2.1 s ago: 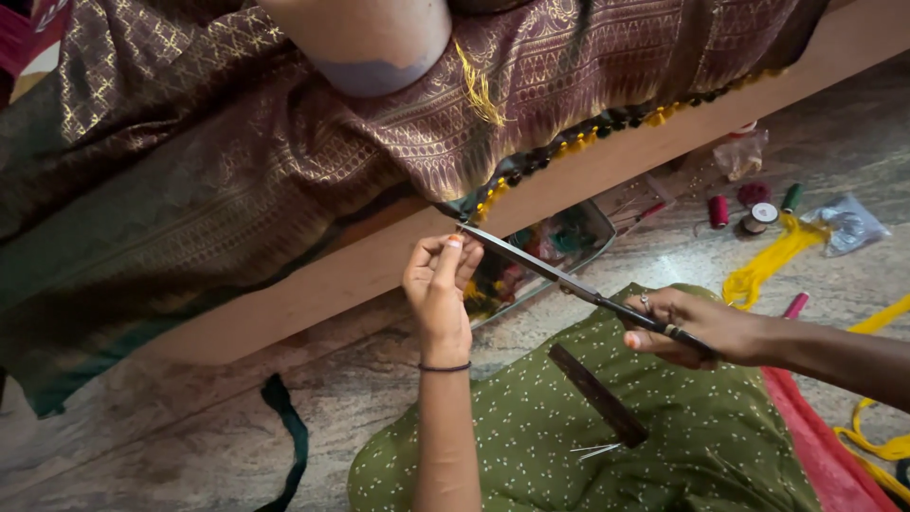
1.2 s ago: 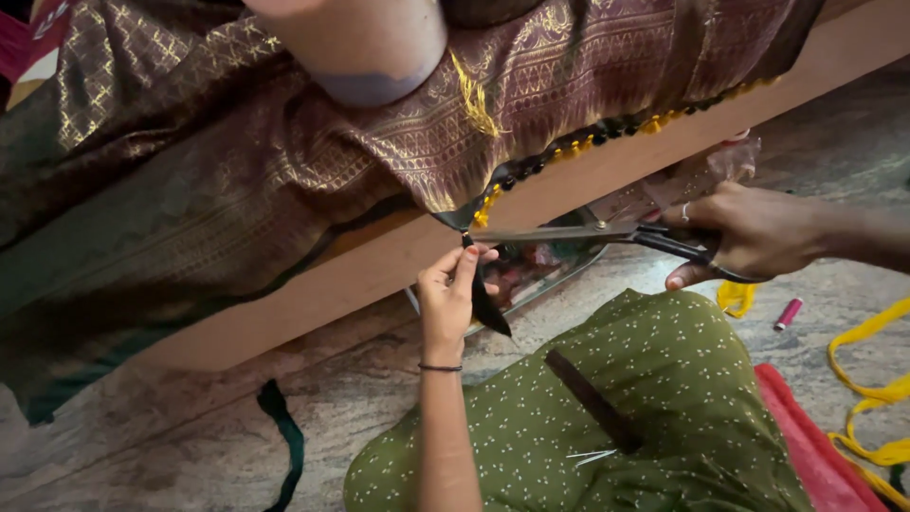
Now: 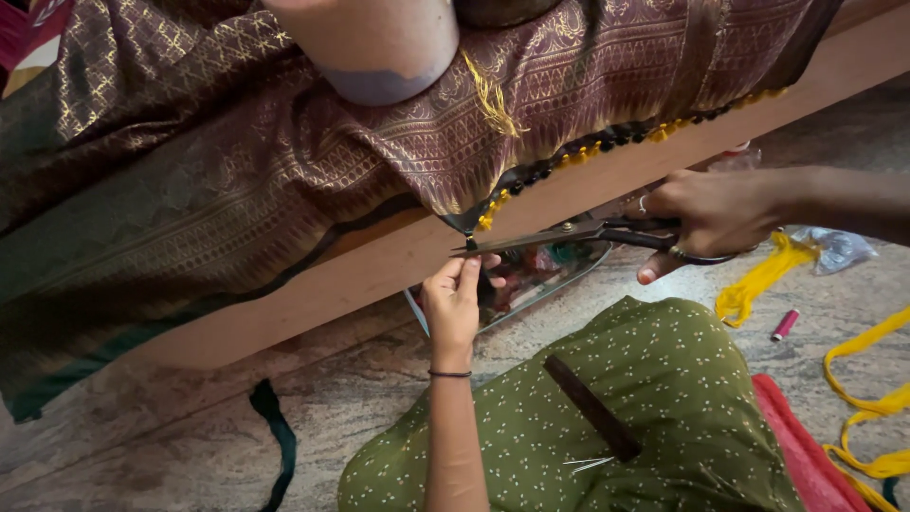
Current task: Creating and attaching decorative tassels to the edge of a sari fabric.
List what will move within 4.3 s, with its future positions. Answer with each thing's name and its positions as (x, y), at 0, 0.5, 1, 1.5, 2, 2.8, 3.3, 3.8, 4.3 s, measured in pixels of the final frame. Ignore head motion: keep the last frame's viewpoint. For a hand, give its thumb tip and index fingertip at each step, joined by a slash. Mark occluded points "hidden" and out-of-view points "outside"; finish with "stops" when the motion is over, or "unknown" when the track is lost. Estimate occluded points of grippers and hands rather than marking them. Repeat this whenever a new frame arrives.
large black-handled scissors: (586, 232) (588, 231) (656, 246) (665, 489) stops
maroon and gold sari with tassels: (398, 149) (398, 151) (387, 156) (387, 156) (387, 156) (374, 152) (385, 152) (402, 142) (392, 137)
dark green thread bundle with needle: (485, 290) (487, 296) (486, 300) (486, 292) (597, 362) (594, 340) stops
left hand: (473, 255)/(490, 260) (472, 255)/(492, 258) (463, 263)/(478, 262) (465, 269)/(483, 264) (456, 299)/(455, 302) (442, 246)/(443, 243) (455, 232)/(458, 226) (474, 234)/(474, 227) (451, 234)/(457, 219)
right hand: (642, 284)/(682, 248) (641, 285)/(640, 244) (702, 284)/(725, 264) (602, 413)/(583, 378) (679, 400)/(684, 393) (591, 146)/(583, 154) (650, 140)/(640, 129) (517, 206)/(507, 204) (529, 201)/(534, 198)

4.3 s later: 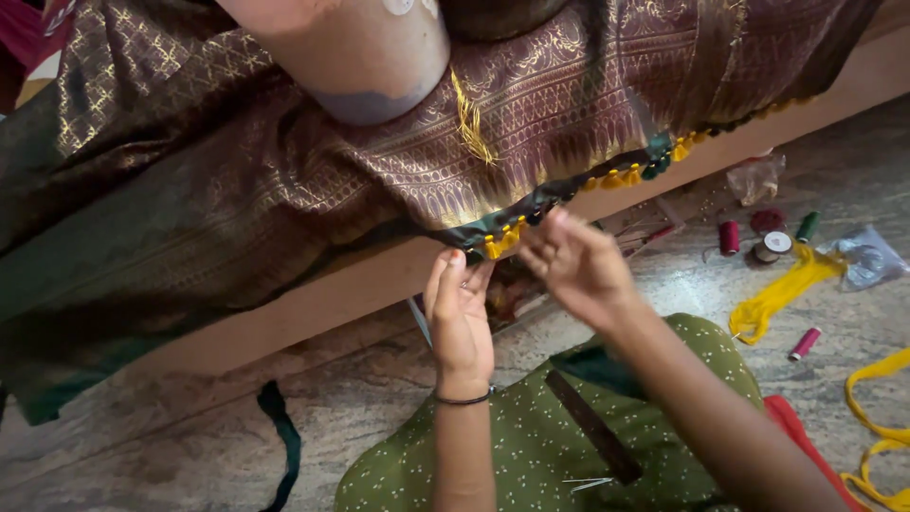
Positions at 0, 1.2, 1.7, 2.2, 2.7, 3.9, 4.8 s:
large black-handled scissors: outside outside outside outside (723, 368) (686, 251) (681, 246)
maroon and gold sari with tassels: (391, 168) (376, 172) (396, 174) (379, 185) (419, 175) stops
left hand: (457, 260)/(465, 244) (457, 240)/(459, 259) (497, 253)/(496, 255) (481, 243)/(485, 242) (503, 241)/(510, 245) (514, 236)/(521, 239) (512, 234)/(521, 241)
right hand: (543, 227)/(549, 222) (655, 403)/(668, 398) (726, 453)/(711, 439) outside (743, 395)/(758, 383) (743, 281)/(779, 256) (734, 279)/(776, 250)

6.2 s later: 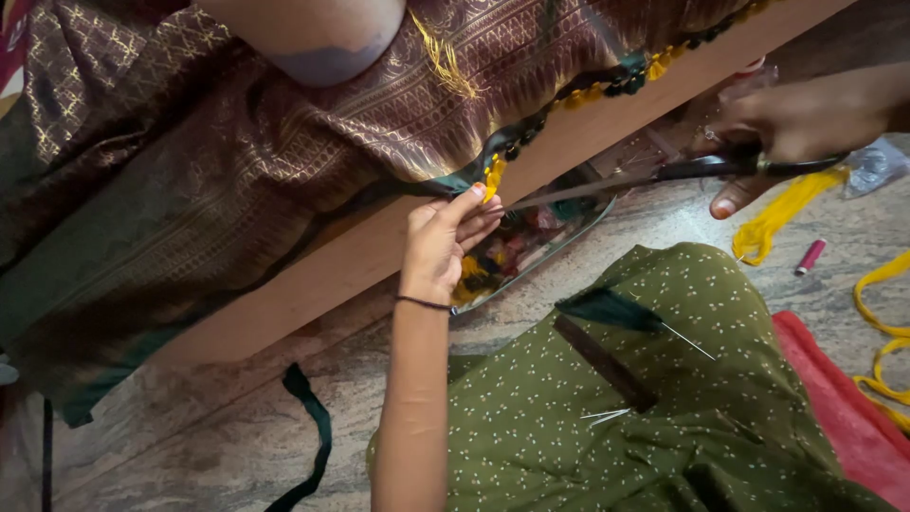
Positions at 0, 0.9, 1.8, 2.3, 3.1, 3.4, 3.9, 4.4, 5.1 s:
large black-handled scissors: (647, 175) (631, 166) (632, 168) (641, 175) (651, 176) (687, 300) hidden hidden hidden
maroon and gold sari with tassels: (367, 131) (367, 128) (364, 130) (367, 131) (372, 130) (369, 119) (349, 143) (328, 136) (348, 126)
left hand: (475, 190)/(484, 197) (474, 194)/(484, 201) (475, 192)/(484, 197) (474, 193)/(485, 200) (477, 195)/(487, 199) (444, 180)/(459, 182) (426, 244)/(421, 212) (409, 216)/(426, 209) (458, 230)/(469, 230)
right hand: (726, 201)/(752, 165) (706, 202)/(718, 156) (710, 198)/(692, 136) (716, 208)/(716, 138) (722, 198)/(725, 163) (727, 351)/(746, 316) unknown

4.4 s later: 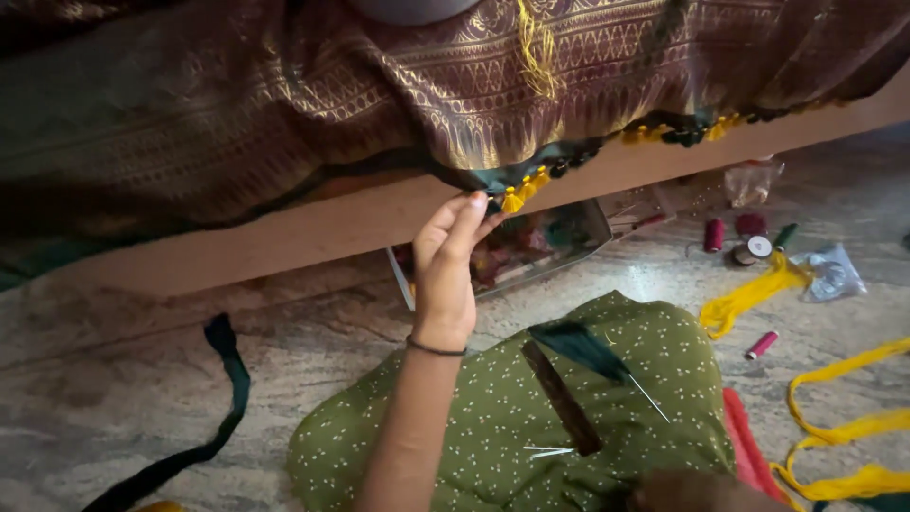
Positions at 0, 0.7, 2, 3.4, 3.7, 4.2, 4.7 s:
large black-handled scissors: hidden hidden outside (661, 245) (665, 245) (673, 247) (698, 386)
maroon and gold sari with tassels: (419, 92) (441, 92) (452, 102) (442, 96) (445, 96) (450, 95) (456, 102)
left hand: (474, 200)/(492, 197) (519, 228)/(524, 231) (533, 213)/(527, 216) (534, 153)/(549, 162) (536, 154)/(552, 164) (542, 156)/(557, 164) (514, 271)/(515, 255)
right hand: outside (525, 198)/(497, 212) (590, 393)/(590, 393) (644, 341)/(676, 316) (642, 335)/(678, 321) (641, 328)/(673, 316) (672, 422)/(685, 411)

